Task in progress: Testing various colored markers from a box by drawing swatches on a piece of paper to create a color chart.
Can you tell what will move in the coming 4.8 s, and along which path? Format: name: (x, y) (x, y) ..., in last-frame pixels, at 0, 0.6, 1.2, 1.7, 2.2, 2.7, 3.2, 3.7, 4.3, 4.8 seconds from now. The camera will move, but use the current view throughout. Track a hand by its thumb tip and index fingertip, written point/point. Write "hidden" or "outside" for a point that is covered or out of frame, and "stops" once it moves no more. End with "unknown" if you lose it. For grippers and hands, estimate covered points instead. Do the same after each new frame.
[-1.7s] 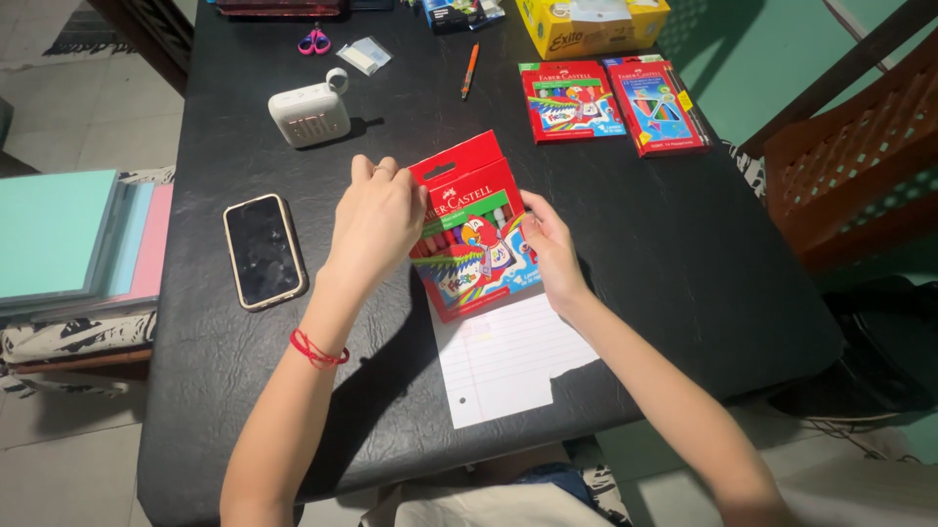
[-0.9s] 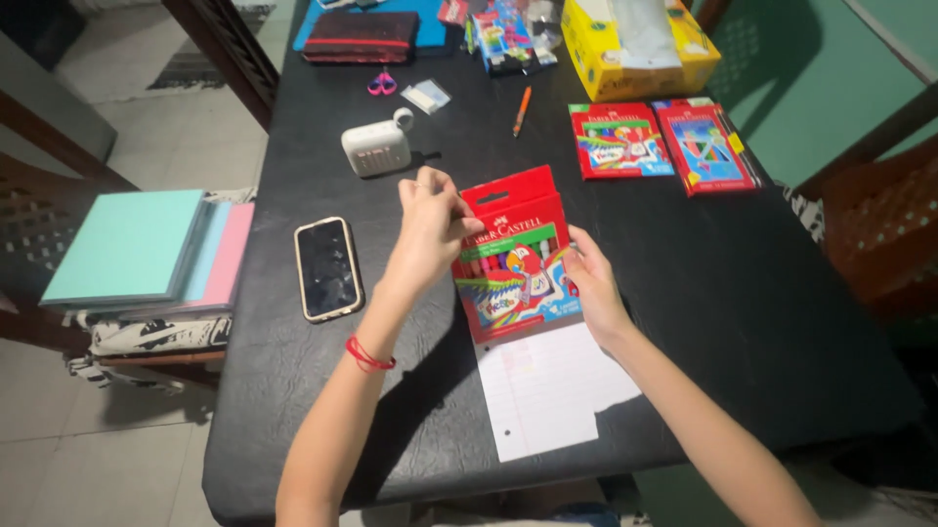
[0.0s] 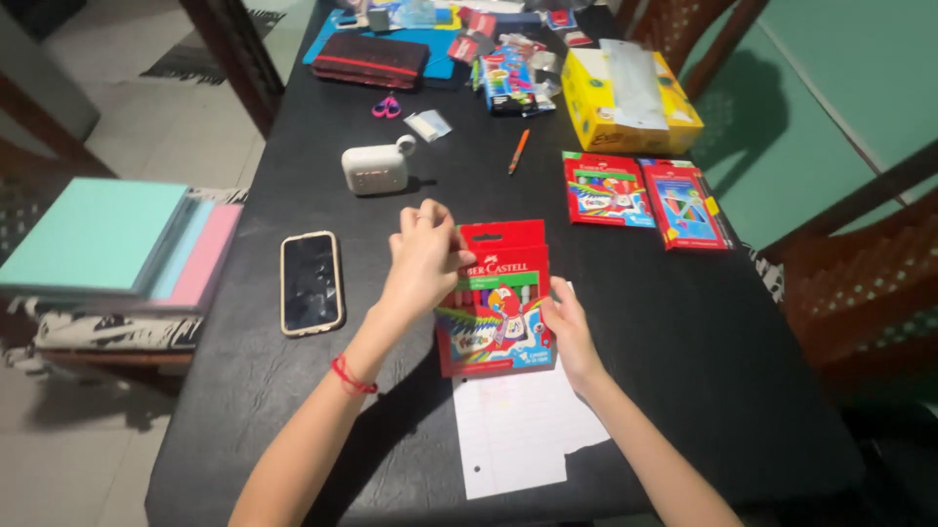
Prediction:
left hand: (472, 260)/(454, 255) (474, 248)/(493, 242) (472, 259)/(490, 251) (477, 263)/(484, 257) (484, 250)/(496, 252) (478, 263)/(479, 258) (475, 255)/(468, 258) (454, 250)/(462, 250) (446, 255)/(460, 244) (438, 256)/(461, 241)
right hand: (541, 296)/(535, 275) (545, 294)/(534, 274) (556, 286)/(540, 269) (562, 284)/(542, 271) (565, 284)/(549, 267) (559, 287)/(544, 272) (549, 292)/(533, 276) (542, 297)/(524, 281) stops

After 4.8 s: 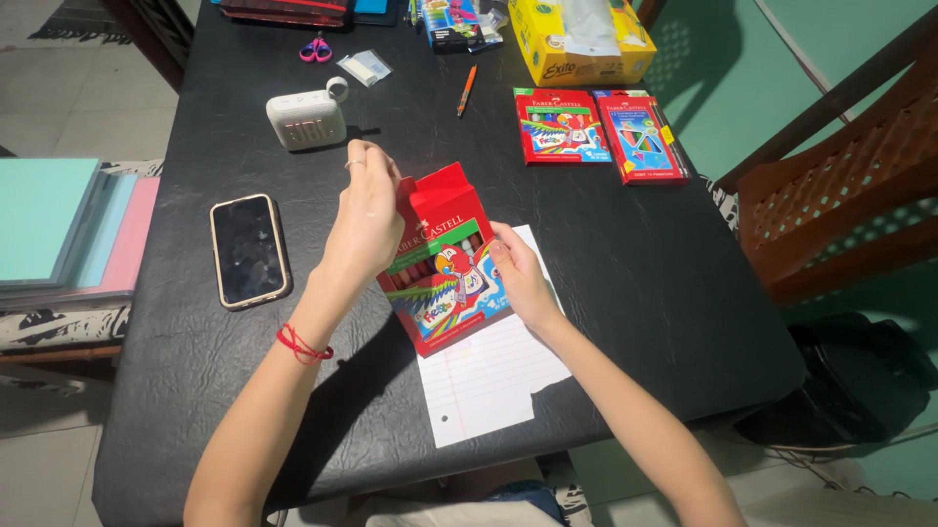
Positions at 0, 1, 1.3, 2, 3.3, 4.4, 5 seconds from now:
red Faber-Castell marker box: (444, 262) (448, 268) (449, 258) (452, 264) (445, 244) (576, 260) (594, 250)
lined paper with color swatches: (484, 366) (484, 366) (484, 366) (484, 366) (484, 366) (448, 346) (444, 342)
left hand: (377, 208)/(399, 189) (421, 205)/(417, 183) (421, 214)/(418, 196) (434, 214)/(423, 181) (379, 269)/(358, 235) (460, 333)/(446, 284) (546, 273)/(519, 231)
right hand: (492, 244)/(474, 229) (490, 244)/(473, 232) (495, 240)/(480, 227) (495, 237)/(482, 226) (498, 240)/(502, 208) (632, 251)/(636, 221) (646, 231)/(640, 205)

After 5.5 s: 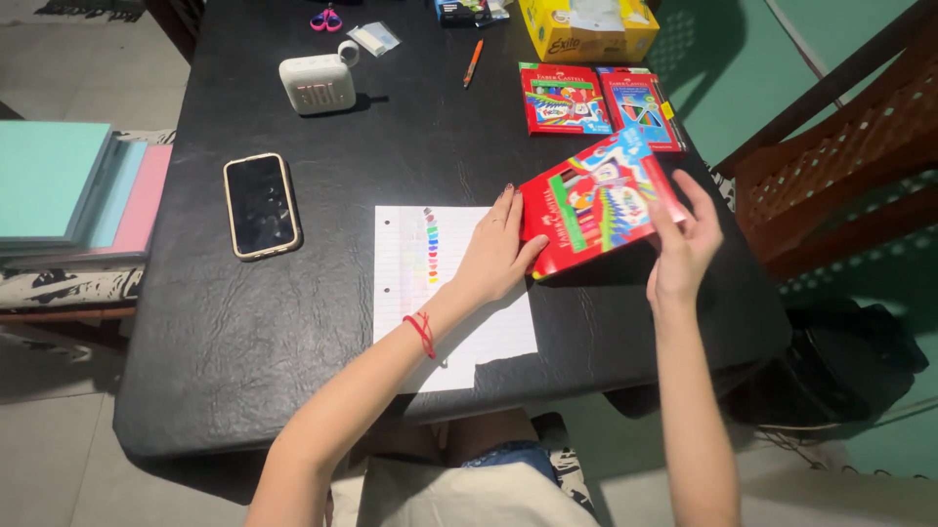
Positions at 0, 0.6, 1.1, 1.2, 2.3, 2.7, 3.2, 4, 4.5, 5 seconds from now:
red Faber-Castell marker box: (598, 203) (604, 206) (592, 238) (592, 240) (652, 251) (721, 270) (637, 175) (682, 154) (755, 235) (705, 196)
brown marker: hidden hidden hidden hidden hidden hidden hidden (549, 202) (541, 203) (555, 220)
left hand: (547, 234)/(521, 194) (547, 237)/(524, 197) (539, 237)/(526, 207) (539, 237)/(528, 208) (543, 249)/(533, 214) (550, 246)/(535, 211) (499, 167)/(517, 165) (531, 200)/(545, 195) (522, 197)/(529, 196) (532, 217)/(543, 216)
right hand: (645, 201)/(675, 172) (664, 208)/(686, 189) (642, 253)/(663, 243) (641, 257)/(661, 246) (720, 269)/(731, 259) (793, 292)/(797, 285) (734, 164)/(742, 144) (796, 138)/(804, 138) (858, 252)/(859, 259) (729, 236)/(747, 233)

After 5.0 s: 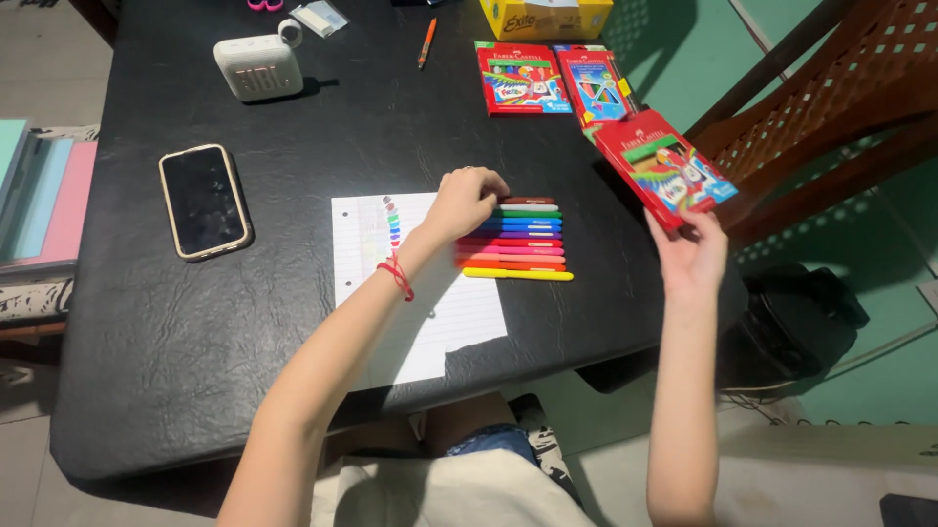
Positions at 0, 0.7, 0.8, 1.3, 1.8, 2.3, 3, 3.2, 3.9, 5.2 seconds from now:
red Faber-Castell marker box: (663, 168) (599, 78) (597, 74) (592, 82) (609, 102) (603, 142) (609, 146) (609, 146) (600, 147) (584, 190)
smartphone in beige case: (204, 202) (203, 182) (205, 182) (215, 169) (253, 137) (352, 170) (338, 164) (330, 162) (243, 174) (210, 191)
brown marker: (519, 201) (499, 196) stops
left hand: (496, 198)/(507, 197) (265, 194)/(191, 162) (252, 195)/(176, 162) (213, 172)/(189, 166) (297, 183)/(249, 142) (391, 257)/(341, 155) (386, 250)/(340, 164) (376, 235)/(335, 166) (217, 159)/(224, 155) (255, 182)/(170, 158)
right hand: (686, 206)/(703, 203) (598, 148)/(630, 123) (596, 147)/(627, 122) (597, 148)/(623, 132) (698, 108)/(698, 104) (683, 137)/(678, 131) (686, 144)/(676, 148) (685, 146)/(677, 149) (677, 144)/(666, 145) (675, 175)/(668, 170)

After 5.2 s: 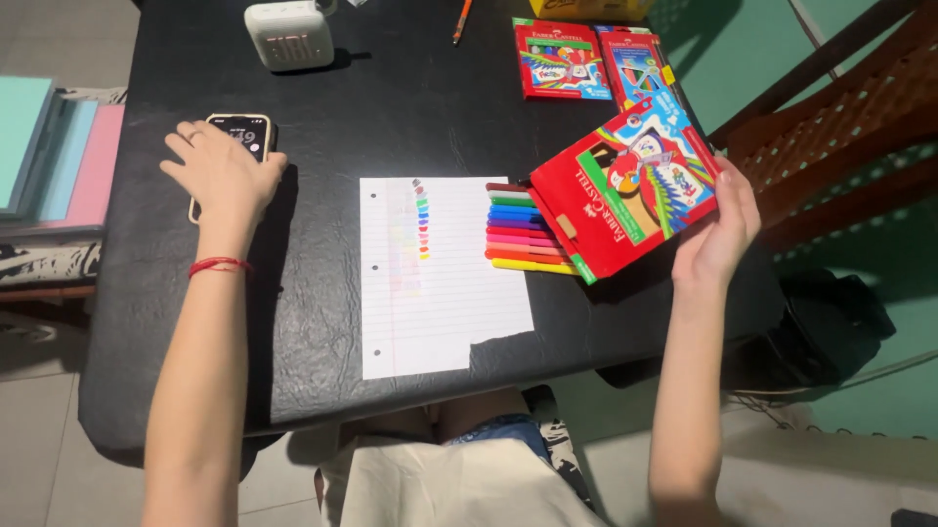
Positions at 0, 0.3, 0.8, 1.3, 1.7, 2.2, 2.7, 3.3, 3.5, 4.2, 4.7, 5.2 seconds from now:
red Faber-Castell marker box: (627, 184) (631, 218) (603, 262) (694, 267) (703, 250) (700, 224) (686, 232) stops
lined paper with color swatches: (443, 275) (443, 275) (443, 275) (443, 275) (443, 275) (443, 275) (444, 272) (444, 282) (448, 292) (445, 294) (444, 297) (453, 299)
bunch of colored markers: (520, 231) (520, 231) (520, 231) (520, 231) (520, 231) (520, 231) (542, 228) (529, 194) (531, 184) (532, 169) (527, 164) (533, 158)
brown marker: (510, 187) (510, 187) (510, 187) (510, 187) (510, 187) (510, 187) (510, 187) (535, 157) (535, 147) (536, 127) (530, 126) (529, 115)
black marker: (526, 184) (523, 210) (499, 235) (521, 177) (538, 180) (543, 180) (543, 180) (535, 150) (535, 140) (536, 120) (531, 119) (533, 105)
left hand: (279, 155)/(193, 127) (312, 162)/(248, 137) (505, 249)/(512, 236) (471, 178)/(472, 166) (487, 171)/(494, 169) (474, 201)/(484, 194) (436, 284)/(432, 244) (446, 325)/(430, 273) (453, 335)/(435, 281) (445, 347)/(432, 291) (448, 347)/(435, 292) (399, 362)/(401, 320)
right hand: (728, 174)/(717, 167) (736, 218)/(729, 205) (706, 260)/(700, 247) (782, 297)/(777, 286) (786, 296)/(781, 290) (754, 264)/(771, 264) (538, 262)/(565, 204) (504, 183)/(516, 139) (504, 157)/(514, 117) (494, 235)/(501, 145) (516, 196)/(512, 122) (569, 110)/(566, 99)

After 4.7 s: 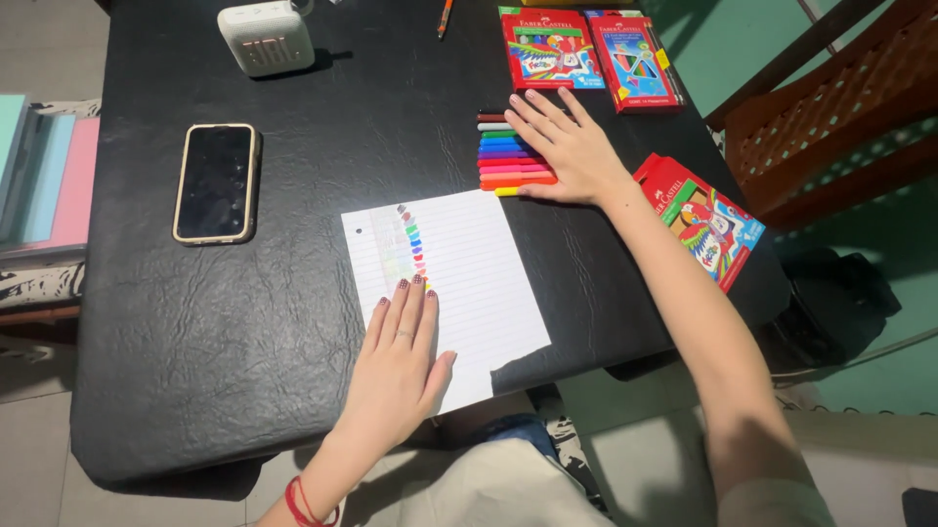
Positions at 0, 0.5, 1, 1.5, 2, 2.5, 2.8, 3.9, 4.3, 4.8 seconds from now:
red Faber-Castell marker box: (701, 222) (701, 222) (701, 222) (701, 222) (701, 222) (701, 222) (701, 222) (653, 258) (642, 273) (637, 263)
black marker: (525, 111) (526, 96) (526, 95) (474, 279) (538, 360) (552, 428) (631, 360) (692, 360) (684, 367) (806, 64)
black marker cap: hidden hidden hidden hidden hidden hidden (440, 399) (394, 366) (465, 316) hidden
left hand: (450, 353)/(434, 296) (400, 371)/(400, 328) (400, 389)/(400, 346) (424, 309)/(414, 271) (480, 364)/(459, 405) (489, 425)/(436, 440) (441, 388)/(415, 425) (432, 355)/(395, 377) (508, 305)/(482, 328) (607, 129)/(610, 108)
right hand: (513, 192)/(505, 115) (564, 99)/(561, 87) (562, 102)/(565, 89) (520, 276)/(519, 263) (488, 351)/(498, 385) (531, 428)/(561, 429) (612, 337)/(629, 364) (639, 359)/(650, 323) (641, 354)/(637, 331) (798, 36)/(759, 49)

